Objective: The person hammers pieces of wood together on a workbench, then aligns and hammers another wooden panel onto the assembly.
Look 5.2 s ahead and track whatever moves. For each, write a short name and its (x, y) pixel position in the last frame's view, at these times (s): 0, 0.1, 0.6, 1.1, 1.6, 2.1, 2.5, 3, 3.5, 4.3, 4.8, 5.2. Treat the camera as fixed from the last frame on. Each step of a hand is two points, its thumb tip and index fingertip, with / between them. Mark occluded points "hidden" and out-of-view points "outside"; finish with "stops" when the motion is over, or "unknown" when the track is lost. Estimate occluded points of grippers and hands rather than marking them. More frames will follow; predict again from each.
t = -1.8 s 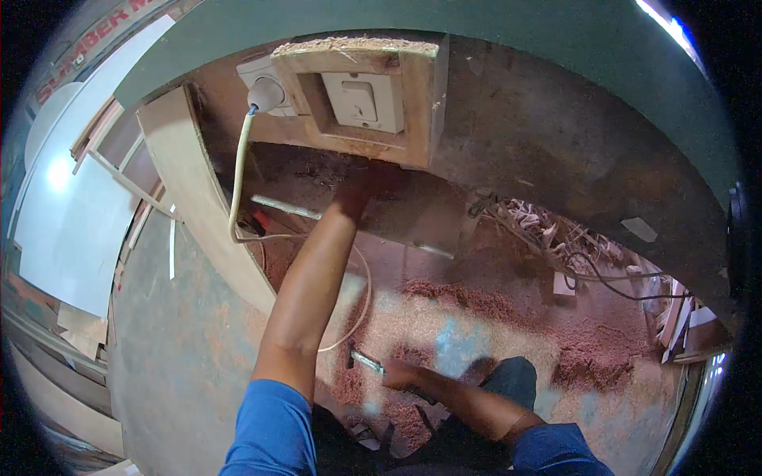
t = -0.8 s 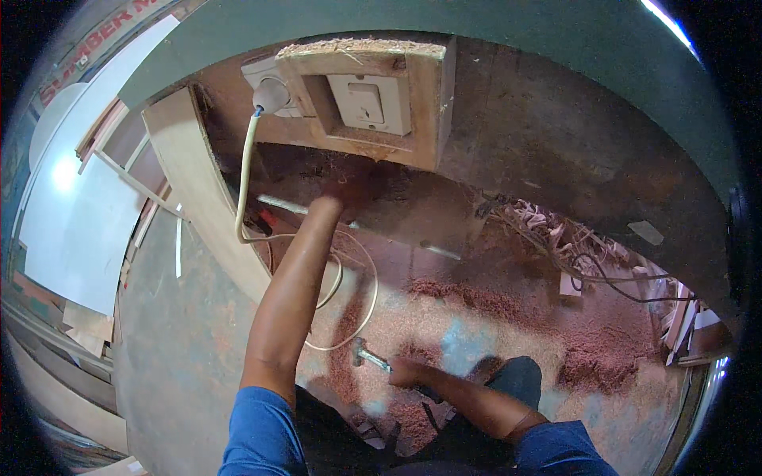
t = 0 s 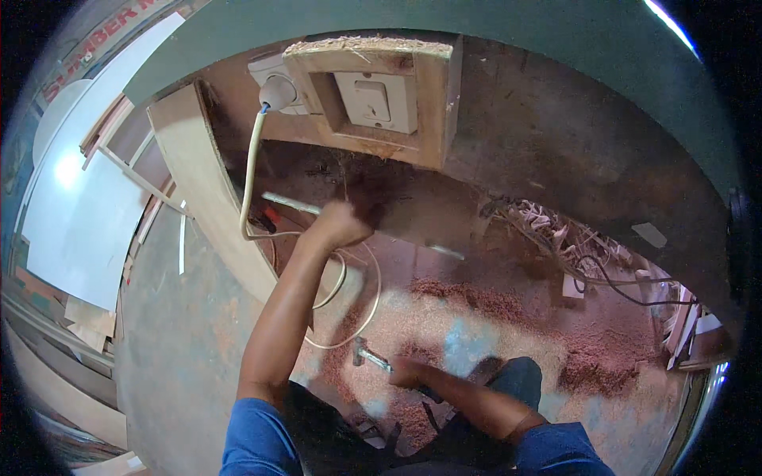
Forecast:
claw hammer with green metal handle: (383, 364) (380, 364) (381, 366) (384, 364) (387, 366) (390, 367) (398, 383) (410, 468) hidden hidden hidden hidden
small metal nail: hidden hidden hidden hidden hidden (372, 174) (350, 219) (677, 393) hidden hidden hidden hidden
left hand: (369, 218)/(382, 200) (357, 227)/(372, 209) (396, 194)/(393, 168) (380, 171)/(378, 162) (348, 173)/(344, 169) (368, 173)/(364, 166) (343, 231)/(352, 223) unknown
right hand: (395, 379)/(398, 379) (390, 380)/(394, 381) (393, 379)/(400, 381) (391, 379)/(397, 376) (398, 381)/(403, 379) (398, 382)/(399, 374) (402, 406)/(404, 393) outside/(427, 473) unknown

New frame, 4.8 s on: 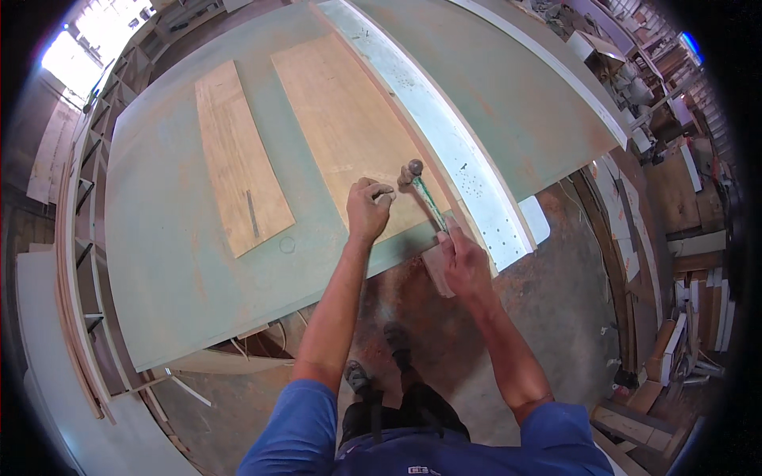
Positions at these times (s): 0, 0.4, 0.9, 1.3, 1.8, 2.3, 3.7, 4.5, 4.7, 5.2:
claw hammer with green metal handle: (433, 207) (421, 213) (427, 214) (413, 216) (420, 218) (427, 207) (404, 362) (409, 388) stops
left hand: (388, 195)/(388, 190) (370, 175)/(358, 158) (371, 174)/(359, 158) (370, 175)/(359, 159) (370, 174)/(358, 157) (365, 176)/(353, 159) (396, 319)/(388, 313) (251, 306)/(246, 302) (244, 300)/(235, 298) (250, 320)/(249, 321)
right hand: (443, 238)/(447, 217) (437, 241)/(441, 219) (438, 235)/(442, 219) (427, 240)/(433, 222) (432, 237)/(436, 223) (431, 237)/(436, 220) (408, 378)/(416, 379) (409, 396)/(414, 396) stops

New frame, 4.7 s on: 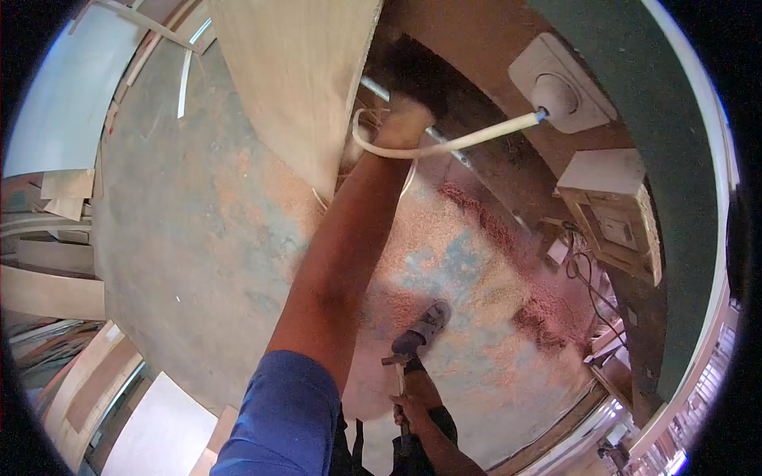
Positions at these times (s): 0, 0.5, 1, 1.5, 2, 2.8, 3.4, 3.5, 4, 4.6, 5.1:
claw hammer with green metal handle: (401, 390) (405, 387) (406, 384) (409, 383) (411, 379) (413, 370) (426, 276) (431, 274) (439, 300) (433, 302) (432, 302)
left hand: (442, 90)/(436, 72) (420, 115)/(415, 114) (453, 96)/(451, 78) (462, 129)/(462, 120) (456, 58)/(449, 54) (454, 68)/(451, 56) (433, 55)/(430, 33) (451, 62)/(453, 38) (453, 89)/(461, 74) (466, 82)/(472, 71) (447, 79)/(450, 76)
right hand: (391, 398)/(397, 405) (393, 396)/(400, 401) (396, 395)/(402, 399) (396, 393)/(405, 398) (401, 388)/(407, 393) (402, 381)/(409, 385) (414, 291)/(416, 293) (419, 288)/(424, 292) (423, 309)/(423, 317) stops

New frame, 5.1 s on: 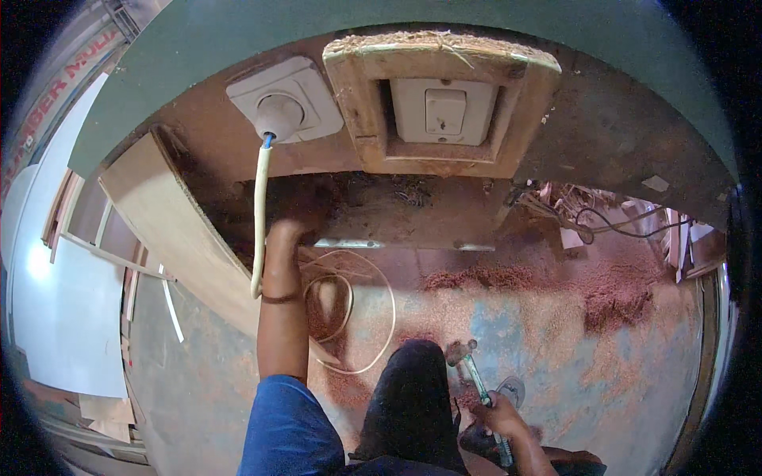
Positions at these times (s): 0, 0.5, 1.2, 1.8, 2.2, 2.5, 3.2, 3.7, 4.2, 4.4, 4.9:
claw hammer with green metal handle: (481, 390) (483, 391) (484, 393) (484, 391) (484, 391) (482, 389) (471, 360) (606, 375) hidden hidden hidden
small metal nail: hidden hidden hidden hidden hidden hidden (447, 302) hidden outside outside outside
left hand: (331, 192)/(334, 188) (348, 187)/(351, 180) (350, 189)/(353, 176) (372, 184)/(372, 170) (377, 175)/(374, 168) (362, 171)/(363, 165) (445, 303)/(446, 293) unknown
right hand: (472, 406)/(476, 409) (474, 409)/(479, 414) (475, 409)/(480, 416) (475, 407)/(480, 412) (473, 408)/(478, 408) (471, 402)/(477, 401) (464, 384)/(466, 381) (625, 456)/(615, 421) unknown

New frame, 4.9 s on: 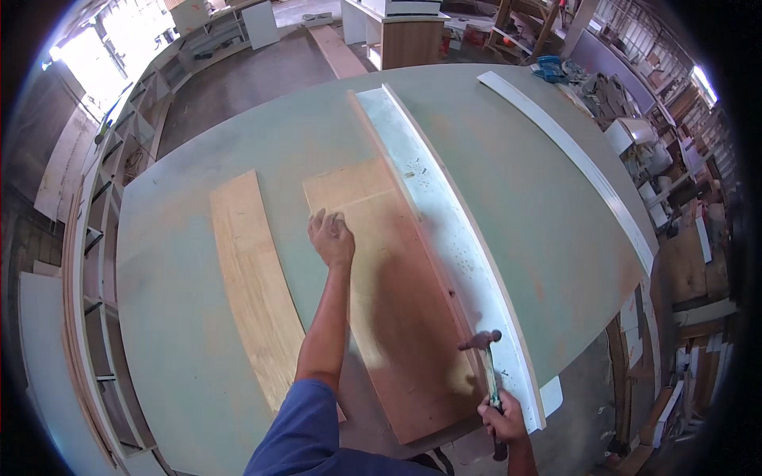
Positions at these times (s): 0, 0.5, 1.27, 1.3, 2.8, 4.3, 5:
claw hammer with green metal handle: (492, 386) (436, 245) (383, 185) (386, 185) (388, 186) (392, 176) (384, 193)
small metal nail: (337, 217) (360, 178) (364, 177) (366, 176) (371, 184) (371, 184) hidden
left hand: (339, 214)/(338, 212) (365, 177)/(364, 176) (365, 180)/(367, 178) (366, 180)/(368, 178) (355, 174)/(355, 167) stops
right hand: (479, 409)/(485, 406) (432, 267)/(433, 269) (395, 198)/(401, 189) (396, 200)/(403, 192) (397, 198)/(405, 190) (389, 199)/(396, 191) (389, 205)/(396, 206)

